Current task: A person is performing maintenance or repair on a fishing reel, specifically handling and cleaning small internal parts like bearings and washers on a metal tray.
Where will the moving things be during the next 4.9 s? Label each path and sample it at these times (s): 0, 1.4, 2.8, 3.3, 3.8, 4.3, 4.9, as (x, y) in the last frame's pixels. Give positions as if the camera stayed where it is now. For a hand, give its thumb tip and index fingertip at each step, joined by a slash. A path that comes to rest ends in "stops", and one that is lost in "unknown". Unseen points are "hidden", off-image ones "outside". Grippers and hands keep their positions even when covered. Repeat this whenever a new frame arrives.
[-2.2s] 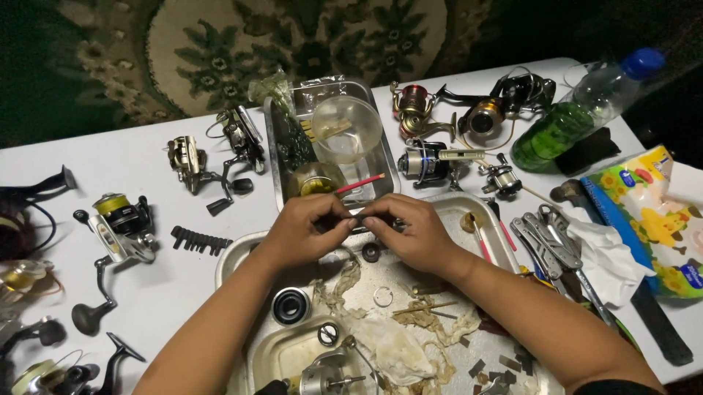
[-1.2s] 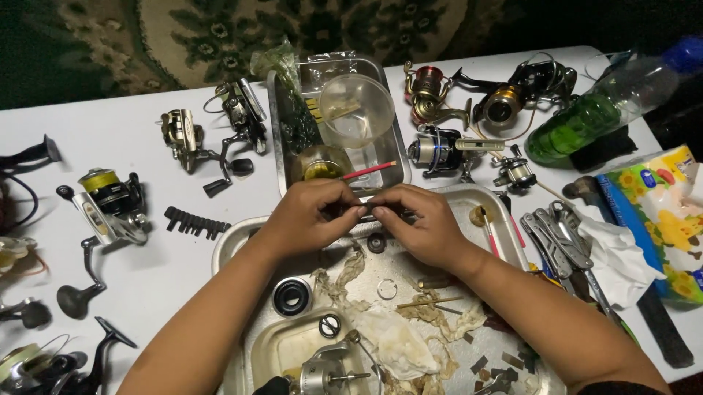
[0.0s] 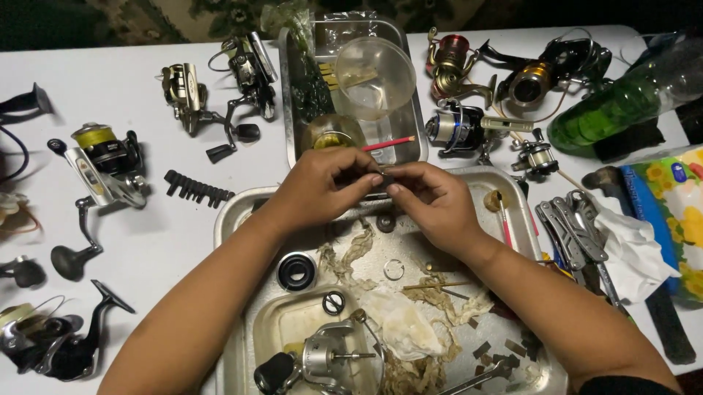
left hand: (377, 183)/(378, 174) (380, 183)/(379, 182) (383, 187)/(384, 183) (385, 188)/(387, 175) (386, 187)/(384, 178) (385, 190)/(383, 179) (388, 185)/(389, 165)
right hand: (392, 185)/(388, 167) (390, 191)/(388, 170) (394, 191)/(390, 164) (397, 192)/(397, 174) (391, 191)/(390, 182) (393, 191)/(391, 188) (392, 194)/(390, 178)

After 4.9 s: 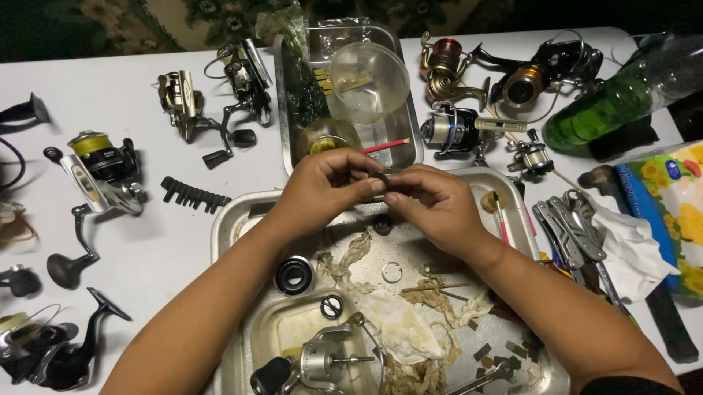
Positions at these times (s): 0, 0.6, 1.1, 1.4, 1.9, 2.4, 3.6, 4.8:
small dark sandpaper piece: (381, 179) (393, 185) (396, 180) (399, 174) (389, 179) (387, 181) (385, 184) (383, 177)
left hand: (384, 187)/(384, 167) (386, 188)/(386, 180) (381, 173)/(383, 166) (376, 174)/(381, 160) (377, 182)/(386, 159) (378, 184)/(382, 176) (377, 178)/(381, 177) (378, 184)/(376, 185)
right hand: (388, 196)/(385, 180) (395, 190)/(394, 186) (400, 185)/(402, 179) (397, 183)/(401, 176) (398, 179)/(395, 163) (397, 184)/(402, 154) (394, 194)/(405, 159) (393, 186)/(389, 175)

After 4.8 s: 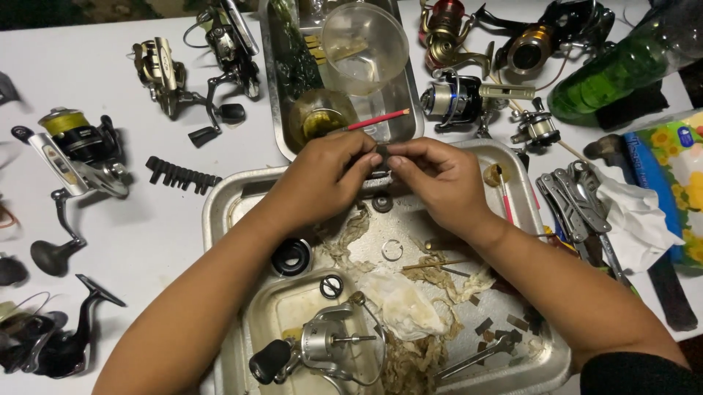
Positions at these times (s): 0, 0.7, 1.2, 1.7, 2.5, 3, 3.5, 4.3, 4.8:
small dark sandpaper piece: (382, 151) (381, 159) (395, 144) (386, 153) (385, 157) (384, 158) (387, 161) (384, 169) (385, 167)
left hand: (377, 159)/(374, 160) (377, 147)/(376, 149) (380, 154)/(381, 156) (377, 160)/(382, 147) (378, 164)/(383, 154) (377, 165)/(386, 154) (374, 168)/(385, 158) (375, 183)/(383, 170) (374, 175)/(376, 172)
right hand: (392, 161)/(388, 149) (388, 158)/(388, 144) (403, 150)/(404, 127) (392, 156)/(389, 137) (389, 160)/(387, 172) (389, 164)/(388, 177) (392, 162)/(388, 179) (389, 170)/(391, 189) (390, 170)/(393, 191)

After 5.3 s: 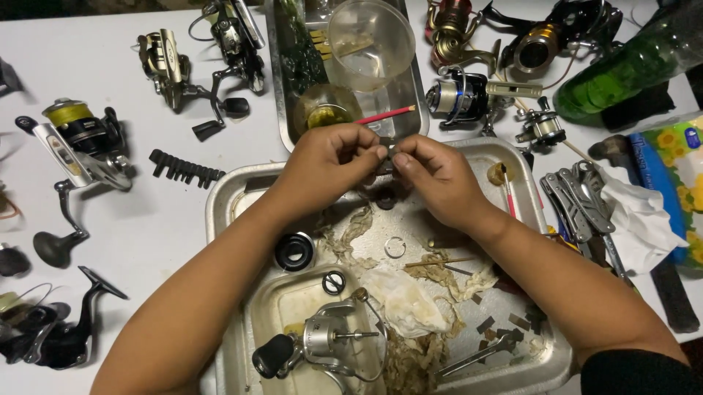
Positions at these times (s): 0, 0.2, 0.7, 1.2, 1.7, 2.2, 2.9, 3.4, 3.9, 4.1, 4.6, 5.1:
small dark sandpaper piece: (390, 151) (387, 152) (390, 161) (391, 160) (391, 161) (392, 160) (392, 161) (401, 138) (398, 143) (395, 147) (390, 153) (390, 158)
tiny metal reel bearing: (388, 148) hidden hidden hidden hidden hidden hidden (380, 133) (383, 140) (385, 143) hidden hidden
left hand: (378, 157)/(381, 158) (374, 153)/(380, 149) (381, 168)/(383, 159) (378, 160)/(379, 171) (384, 167)/(382, 169) (384, 165)/(385, 167) (383, 167)/(382, 174) (373, 138)/(378, 142) (378, 150)/(378, 138) (379, 149)/(380, 139) (380, 158)/(388, 138) (384, 158)/(392, 115)
right hand: (400, 151)/(392, 167) (391, 158)/(387, 158) (398, 159)/(397, 171) (397, 161)/(397, 178) (397, 161)/(401, 180) (403, 158)/(404, 175) (396, 164)/(398, 180) (410, 139)/(407, 147) (406, 145)/(408, 136) (403, 149)/(401, 136) (400, 151)/(395, 135) (390, 166)/(391, 176)

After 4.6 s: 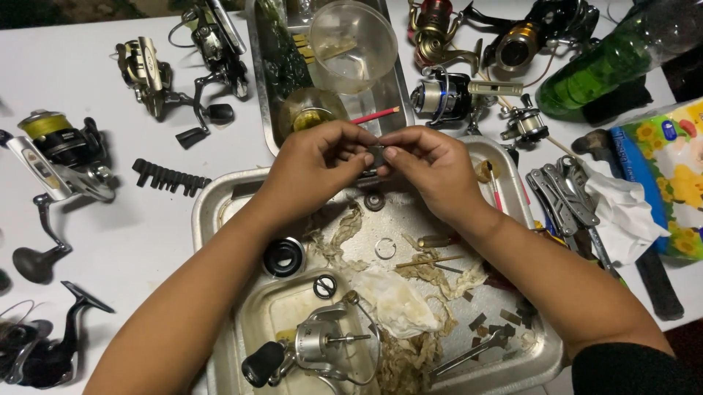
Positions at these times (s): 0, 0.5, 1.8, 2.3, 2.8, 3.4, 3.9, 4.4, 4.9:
left hand: (367, 160)/(374, 140) (370, 160)/(377, 117) (367, 160)/(369, 162) (369, 157)/(368, 163) (371, 160)/(371, 159) (368, 156)/(368, 161) (370, 156)/(372, 158) stops
right hand: (387, 153)/(382, 137) (377, 168)/(379, 178) (382, 162)/(381, 180) (379, 162)/(382, 183) (380, 161)/(380, 180) (373, 169)/(376, 188) (376, 167)/(380, 187) (381, 160)/(383, 180) (380, 162)/(384, 180)

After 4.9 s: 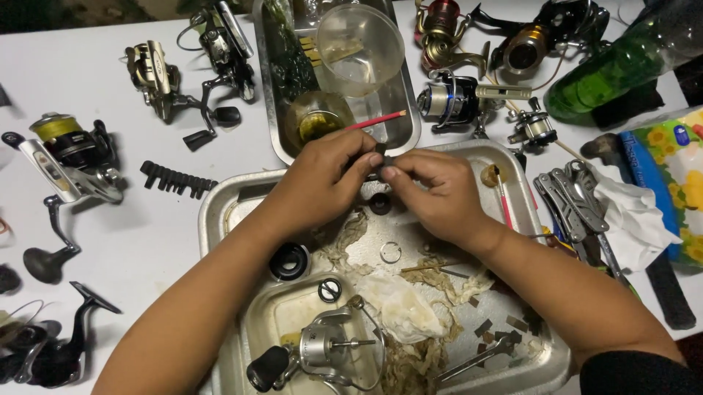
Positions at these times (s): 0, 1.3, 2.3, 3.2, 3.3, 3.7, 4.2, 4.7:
small dark sandpaper piece: (383, 158) (383, 161) (381, 158) (395, 150) (401, 143) (388, 155) (385, 153) (384, 162)
tiny metal reel bearing: hidden hidden hidden (376, 142) (373, 136) (384, 155) hidden hidden
left hand: (378, 158)/(378, 159) (377, 164)/(377, 165) (377, 165)/(378, 161) (374, 153)/(377, 152) (372, 148)/(375, 145) (382, 164)/(384, 149) (378, 163)/(381, 155) (376, 165)/(375, 160)
right hand: (386, 166)/(391, 183) (384, 169)/(384, 184) (385, 166)/(387, 181) (402, 155)/(403, 153) (407, 146)/(411, 140) (395, 157)/(393, 139) (391, 159)/(387, 162) (385, 167)/(386, 166)

